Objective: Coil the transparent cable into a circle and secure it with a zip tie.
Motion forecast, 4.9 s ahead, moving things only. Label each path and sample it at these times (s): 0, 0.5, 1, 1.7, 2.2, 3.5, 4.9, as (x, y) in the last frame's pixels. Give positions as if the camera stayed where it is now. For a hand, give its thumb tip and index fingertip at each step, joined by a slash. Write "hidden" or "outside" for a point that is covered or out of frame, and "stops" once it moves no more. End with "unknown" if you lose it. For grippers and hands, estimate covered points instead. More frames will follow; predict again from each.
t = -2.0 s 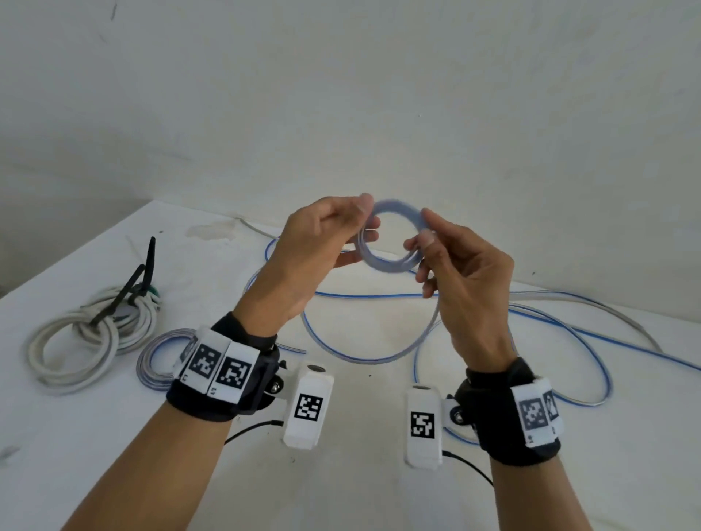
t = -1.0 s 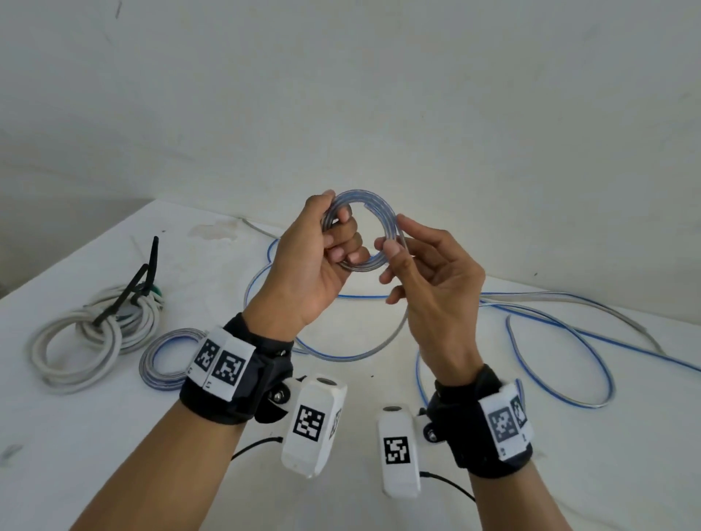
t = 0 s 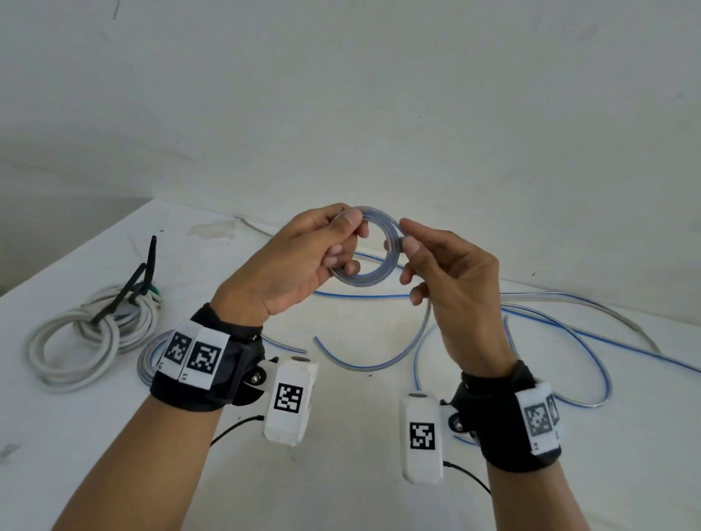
transparent blue-striped cable: (364, 247) (361, 280) (358, 250) (365, 286) (353, 257) (366, 240) (377, 289)
left hand: (356, 213)/(367, 237) (369, 208)/(387, 241) (350, 194)/(349, 235) (371, 233)/(370, 273) (346, 204)/(354, 240) (345, 198)/(346, 233) (372, 239)/(365, 276)
right hand: (408, 244)/(402, 224) (386, 265)/(376, 238) (407, 242)/(400, 221) (391, 268)/(377, 243) (400, 248)/(391, 223) (395, 238)/(400, 206) (405, 261)/(388, 238)

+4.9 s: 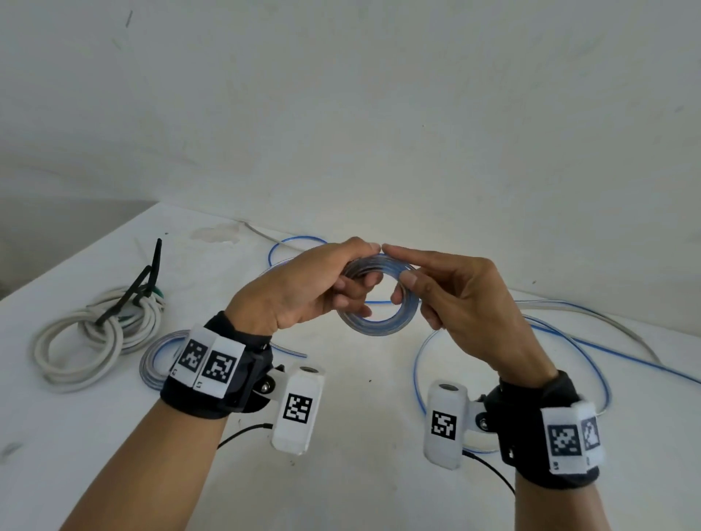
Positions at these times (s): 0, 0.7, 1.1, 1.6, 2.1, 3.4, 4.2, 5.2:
transparent blue-striped cable: (379, 296) (377, 253) (370, 290) (418, 325) (567, 447) (400, 305) (397, 284) (403, 290)
white zip tie: hidden hidden hidden hidden outside (437, 278) (415, 269) (429, 273)
left hand: (374, 246)/(367, 283) (358, 209)/(361, 242) (368, 235)/(371, 282) (424, 271)/(408, 305) (588, 393)/(576, 424) (393, 264)/(396, 290) (405, 245)/(419, 255) (417, 256)/(425, 268)
right hand: (407, 269)/(390, 246) (405, 242)/(428, 246) (392, 274)/(409, 272) (439, 303)/(458, 300) (632, 450)/(642, 451) (427, 280)/(427, 275) (425, 276)/(418, 289) (435, 271)/(434, 253)

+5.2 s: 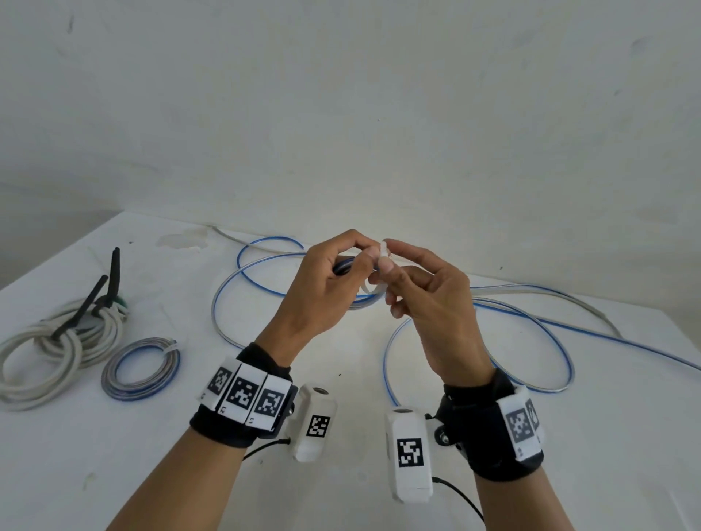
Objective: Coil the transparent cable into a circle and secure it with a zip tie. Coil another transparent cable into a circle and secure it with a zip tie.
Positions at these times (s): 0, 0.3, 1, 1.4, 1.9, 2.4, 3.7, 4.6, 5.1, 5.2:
transparent blue-striped cable: (358, 281) (358, 280) (386, 306) (413, 332) (401, 345) (296, 339) (110, 373) (106, 380) stops
white zip tie: (379, 263) (377, 261) (409, 283) (436, 282) (427, 293) (281, 272) (113, 346) stops
transparent blue-striped cable: (506, 304) (506, 304) (506, 304) (506, 304) (506, 304) (506, 304) (506, 304) (506, 304) (484, 277) (482, 276)
left hand: (369, 247)/(378, 258) (367, 244)/(379, 253) (400, 277)/(405, 292) (431, 289)/(419, 314) (422, 309)/(411, 327) (267, 272)/(311, 293) (99, 362)/(87, 348) (407, 363)/(375, 344) (372, 308)/(380, 298) (368, 295)/(374, 286)
right hand: (385, 260)/(386, 243) (382, 266)/(390, 254) (417, 250)/(414, 251) (446, 249)/(442, 252) (442, 264)/(437, 266) (281, 245)/(300, 254) (135, 323)/(157, 317) (394, 333)/(419, 346) (407, 296)/(412, 264) (403, 283)/(408, 260)

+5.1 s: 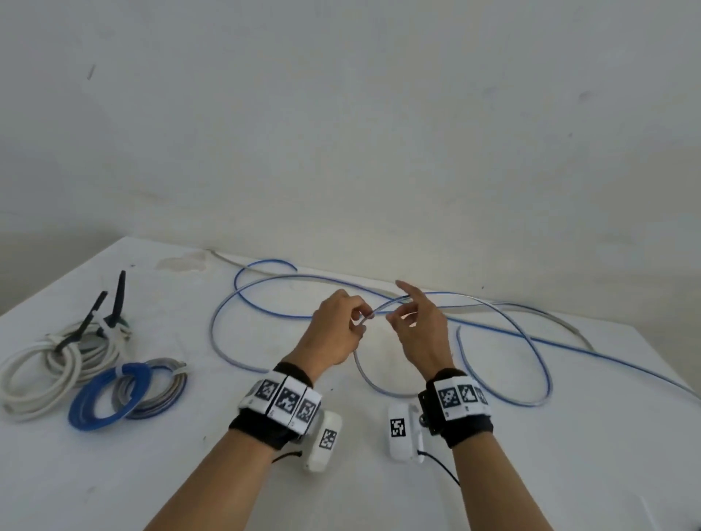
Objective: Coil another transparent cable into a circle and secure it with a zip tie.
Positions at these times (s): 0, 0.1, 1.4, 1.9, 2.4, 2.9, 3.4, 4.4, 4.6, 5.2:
transparent blue-striped cable: (466, 296) (458, 290) (349, 270) (340, 254) (349, 263) (351, 279) (345, 289) (338, 270) (341, 266) (322, 290)
left hand: (361, 325)/(368, 315) (357, 312)/(362, 304) (326, 261)/(325, 245) (318, 258)/(327, 245) (332, 265)/(337, 251) (354, 296)/(359, 279) (352, 303)/(358, 290) (339, 278)/(342, 268) (342, 275)/(343, 263) (342, 262)/(347, 286)
right hand: (394, 313)/(397, 283) (389, 301)/(394, 280) (400, 267)/(407, 245) (390, 269)/(393, 255) (383, 281)/(369, 276) (370, 280)/(375, 240) (367, 281)/(361, 266) (379, 270)/(377, 261) (385, 266)/(382, 262) (350, 286)/(348, 288)

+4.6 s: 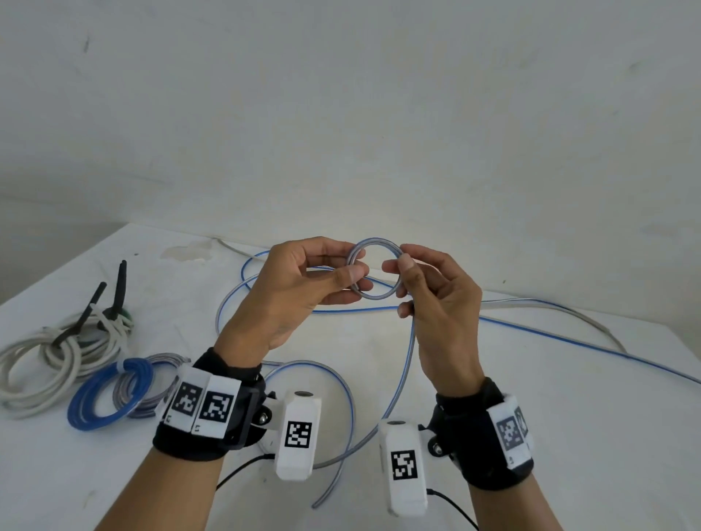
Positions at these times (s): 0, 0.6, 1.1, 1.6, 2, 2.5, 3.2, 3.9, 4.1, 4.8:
transparent blue-striped cable: (376, 269) (354, 307) (355, 309) (342, 269) (358, 273) (361, 309) (346, 262) (334, 266) (339, 261) (363, 295)
left hand: (358, 270)/(360, 256) (359, 256)/(363, 282) (354, 256)/(348, 287) (315, 223)/(325, 254) (336, 240)/(342, 262) (362, 263)/(368, 297) (321, 219)/(328, 251) (316, 219)/(320, 252) (313, 215)/(321, 247) (348, 286)/(354, 275)
right hand: (408, 261)/(403, 255) (367, 282)/(365, 284) (375, 276)/(368, 276) (364, 270)/(371, 267) (387, 264)/(389, 260) (381, 278)/(371, 272) (364, 270)/(371, 252) (379, 269)/(372, 251) (361, 275)/(370, 250) (387, 271)/(382, 259)

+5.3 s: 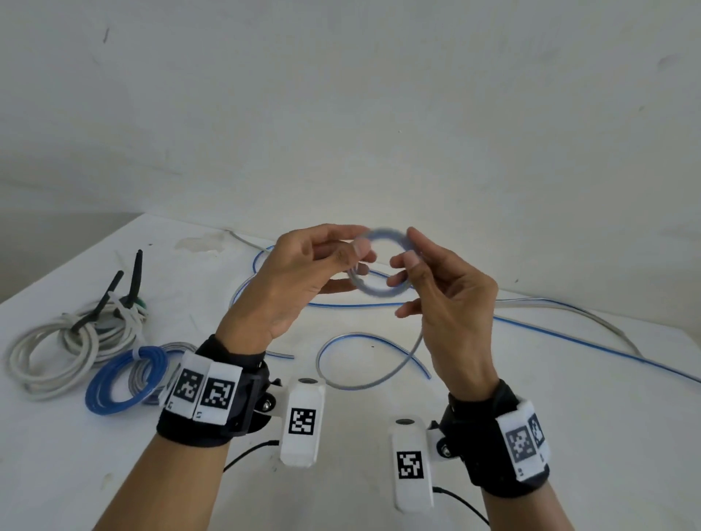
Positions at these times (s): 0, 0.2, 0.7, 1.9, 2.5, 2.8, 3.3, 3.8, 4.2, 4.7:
transparent blue-striped cable: (382, 263) (371, 295) (346, 272) (374, 296) (360, 260) (374, 296) (359, 251) (363, 292) (359, 264) (371, 296)
left hand: (361, 239)/(368, 236) (363, 228)/(377, 264) (336, 219)/(323, 244) (369, 238)/(372, 286) (335, 223)/(352, 252) (367, 247)/(378, 292) (335, 217)/(358, 242) (356, 248)/(353, 280) (342, 225)/(341, 252) (374, 247)/(361, 280)
right hand: (409, 259)/(409, 233) (394, 274)/(376, 251) (374, 271)/(374, 250) (396, 272)/(379, 250) (388, 263)/(390, 238) (399, 271)/(379, 255) (389, 263)/(396, 227) (400, 273)/(384, 255) (396, 259)/(391, 238) (409, 272)/(395, 253)

